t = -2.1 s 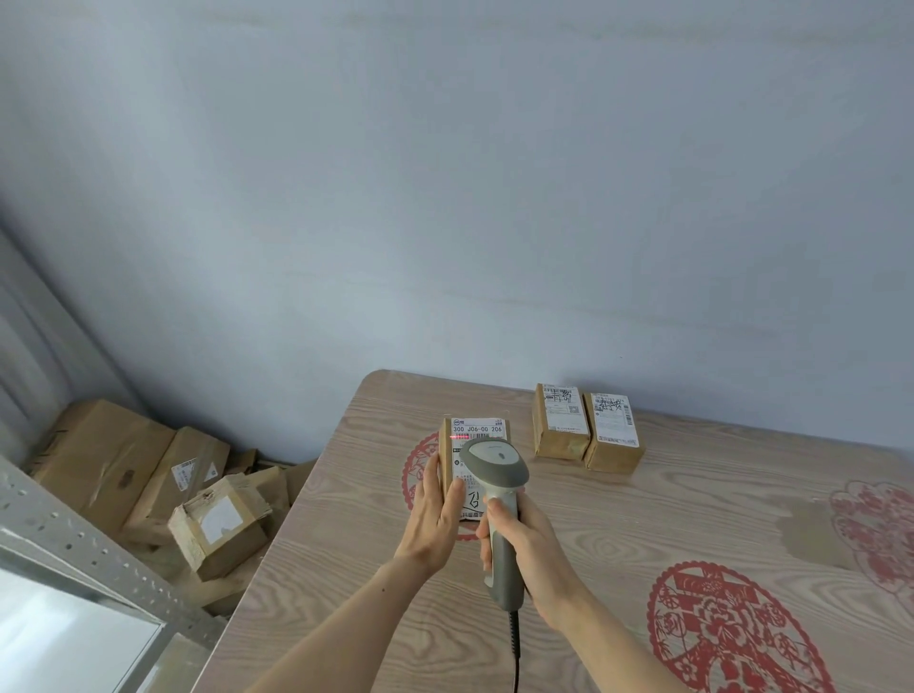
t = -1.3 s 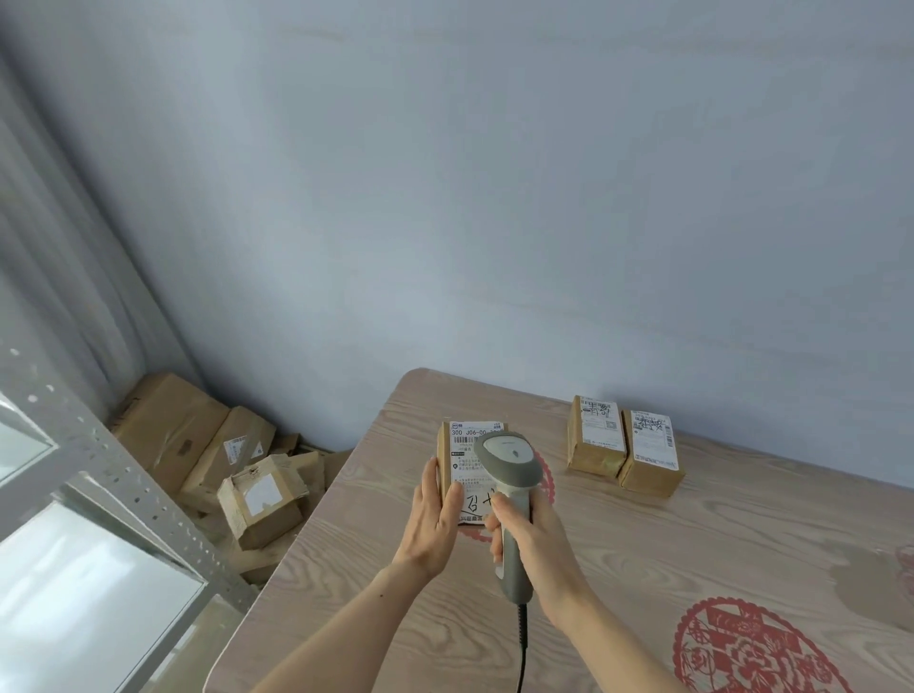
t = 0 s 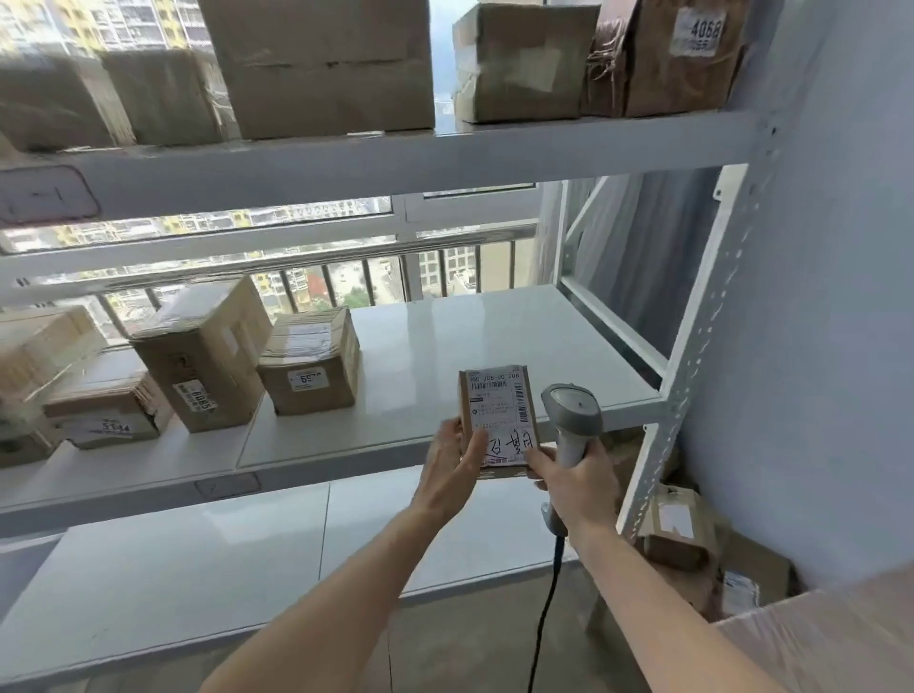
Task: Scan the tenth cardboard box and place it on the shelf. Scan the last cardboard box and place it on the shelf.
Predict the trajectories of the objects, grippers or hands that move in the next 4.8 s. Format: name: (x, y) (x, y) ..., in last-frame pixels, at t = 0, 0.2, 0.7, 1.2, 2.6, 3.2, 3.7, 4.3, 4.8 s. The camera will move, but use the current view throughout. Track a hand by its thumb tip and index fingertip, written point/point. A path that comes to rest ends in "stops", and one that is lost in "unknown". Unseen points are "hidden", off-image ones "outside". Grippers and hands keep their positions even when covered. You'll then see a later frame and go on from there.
gray corded barcode scanner: (571, 440) (516, 397) (457, 344) (440, 340) (721, 484) outside outside outside outside
small cardboard box with white label: (497, 420) (452, 379) (411, 348) (399, 350) (401, 359) stops
left hand: (488, 426)/(475, 423) (440, 385)/(434, 389) (402, 342)/(387, 344) (391, 342)/(375, 347) (663, 433)/(654, 442) outside outside outside outside
right hand: (523, 450)/(551, 434) (477, 406)/(500, 396) (430, 353)/(451, 351) (411, 350)/(434, 350) (676, 458)/(698, 477) outside outside outside outside

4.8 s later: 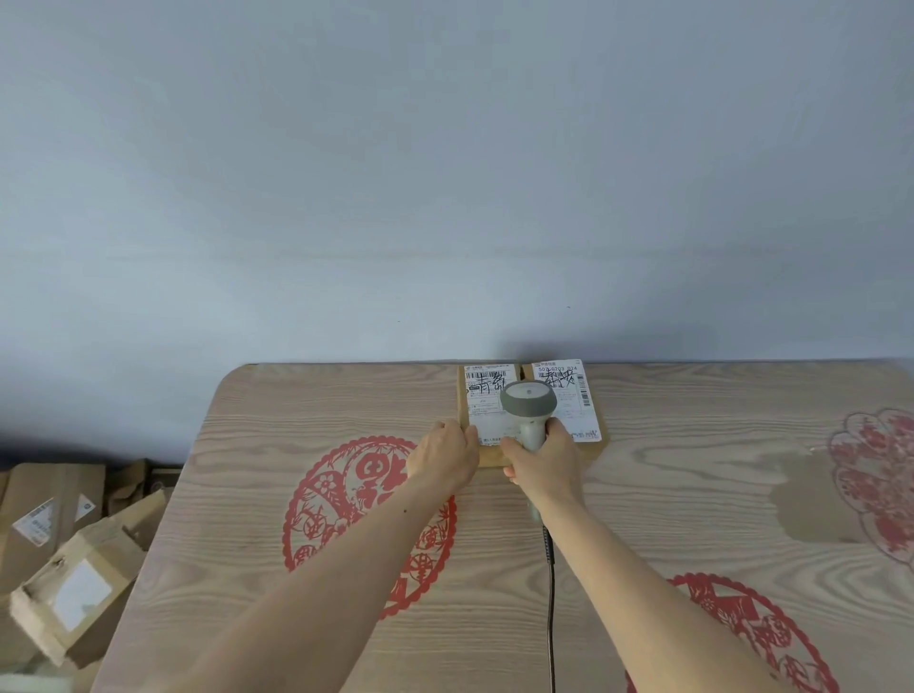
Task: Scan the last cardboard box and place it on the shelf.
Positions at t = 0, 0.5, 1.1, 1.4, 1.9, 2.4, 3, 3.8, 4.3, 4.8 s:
gray corded barcode scanner: (531, 427) (518, 457) (520, 494) (516, 580) outside outside outside outside hidden hidden
small cardboard box with white label: (487, 412) (471, 447) (450, 489) (425, 585) outside outside outside outside hidden hidden
left hand: (468, 425)/(459, 445) (451, 435)/(444, 459) (456, 507)/(435, 495) (434, 618)/(361, 540) outside outside outside outside unknown
right hand: (505, 441)/(517, 436) (486, 469)/(506, 460) (480, 531)/(498, 494) (478, 626)/(495, 592) outside outside outside outside unknown

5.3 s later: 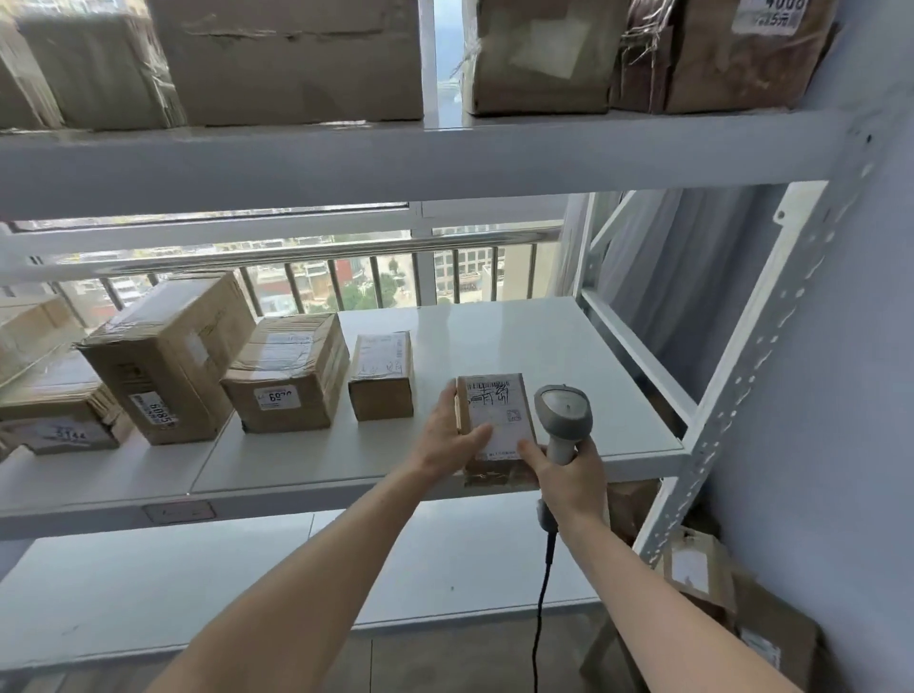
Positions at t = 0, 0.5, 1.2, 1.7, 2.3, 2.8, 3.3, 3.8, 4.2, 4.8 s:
gray corded barcode scanner: (561, 443) (541, 394) (513, 359) (517, 360) (686, 427) outside hidden hidden hidden hidden
small cardboard box with white label: (496, 426) (488, 396) (468, 369) stops
left hand: (487, 428)/(466, 387) (481, 386)/(466, 341) (467, 361)/(453, 344) (468, 354)/(458, 334) (641, 359)/(635, 354) outside unknown
right hand: (518, 441)/(545, 427) (503, 394)/(526, 393) (478, 363)/(502, 369) (484, 358)/(507, 368) (652, 408)/(669, 419) outside unknown

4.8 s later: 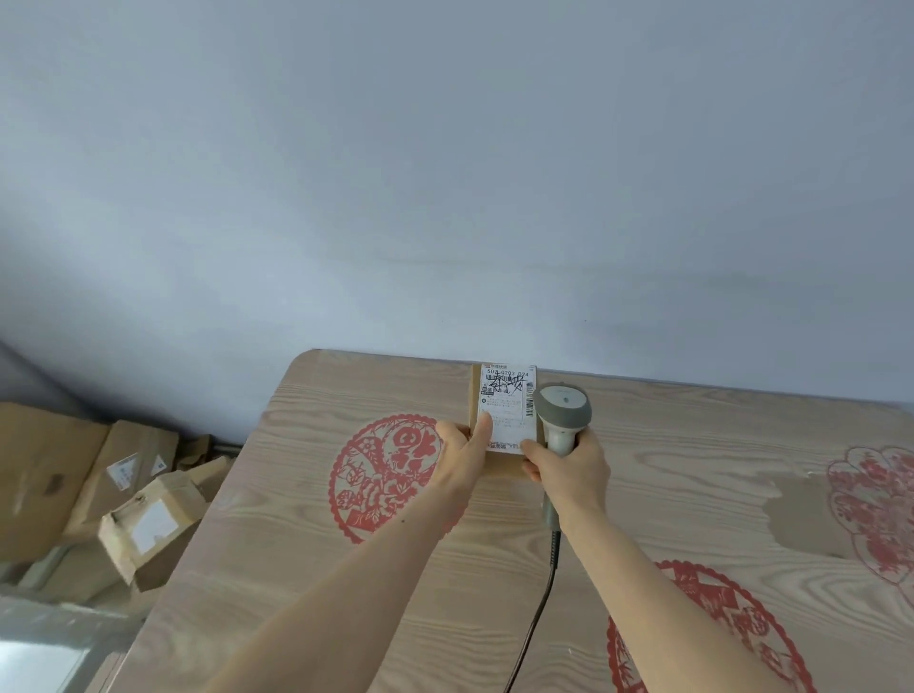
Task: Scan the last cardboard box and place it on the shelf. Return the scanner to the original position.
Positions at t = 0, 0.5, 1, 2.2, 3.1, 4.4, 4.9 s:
gray corded barcode scanner: (560, 436) (317, 511) outside outside outside outside outside
small cardboard box with white label: (504, 414) (269, 479) outside outside outside outside outside
left hand: (486, 412)/(471, 432) (202, 495)/(202, 463) outside outside outside unknown
right hand: (525, 447)/(544, 434) (266, 543)/(294, 510) outside outside outside outside outside

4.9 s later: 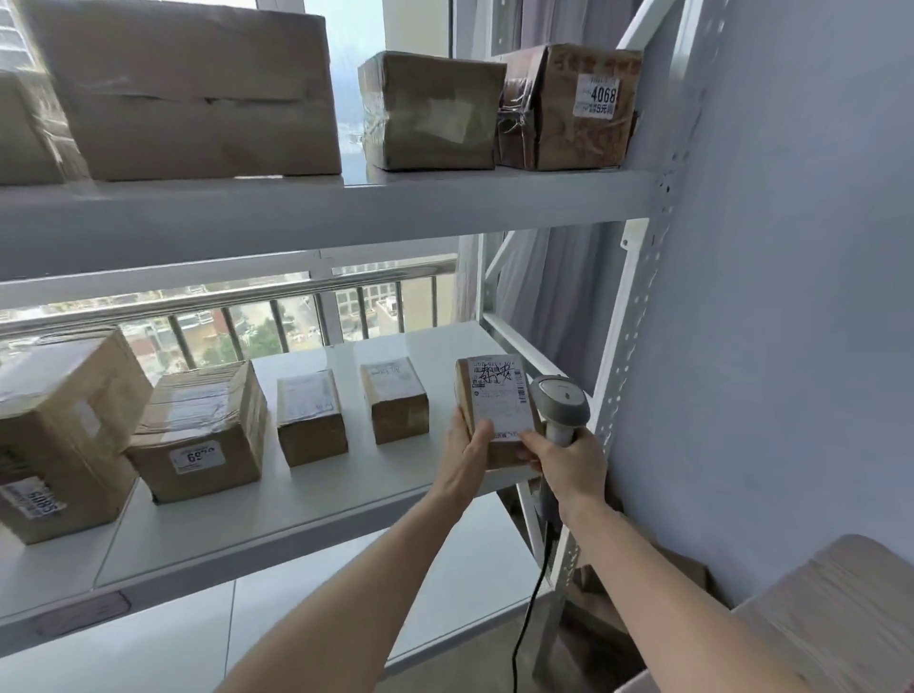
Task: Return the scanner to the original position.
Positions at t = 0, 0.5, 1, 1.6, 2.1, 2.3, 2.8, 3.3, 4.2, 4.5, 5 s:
gray corded barcode scanner: (558, 430) (536, 374) (522, 370) (538, 371) (575, 394) (628, 406) (805, 496) outside hidden hidden hidden
small cardboard box with white label: (497, 407) (486, 376) (477, 378) (482, 373) (479, 379) (479, 379) (479, 379) (479, 379) hidden hidden hidden
left hand: (502, 419)/(487, 406) (484, 379)/(480, 382) (477, 374)/(470, 378) (471, 369)/(453, 371) (512, 441)/(533, 461) (556, 488)/(576, 529) (596, 521)/(608, 577) (815, 627)/(831, 649) unknown
right hand: (520, 431)/(532, 427) (511, 377)/(516, 377) (500, 374)/(505, 374) (518, 371)/(526, 372) (548, 386)/(556, 391) (600, 395)/(606, 400) (784, 512)/(800, 513) outside unknown

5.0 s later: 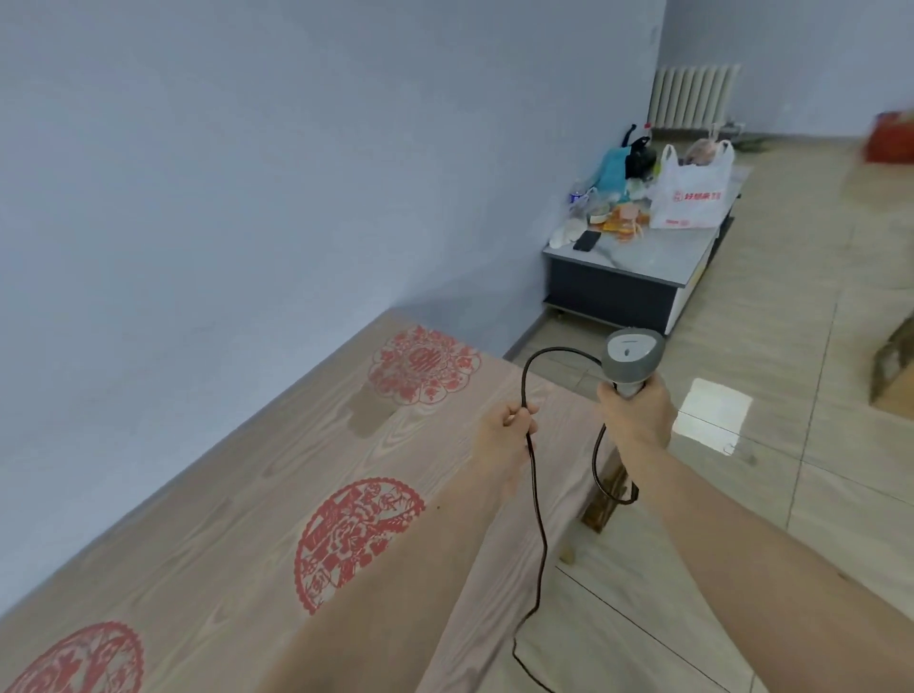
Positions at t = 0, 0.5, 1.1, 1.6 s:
gray corded barcode scanner: (630, 380) (689, 317) (676, 338) (616, 394)
left hand: (522, 420)/(536, 417) (610, 354)/(625, 352) (606, 352)/(618, 351) (559, 362)/(543, 391)
right hand: (603, 384)/(619, 377) (670, 321)/(683, 316) (661, 343)/(671, 344) (602, 398)/(609, 397)

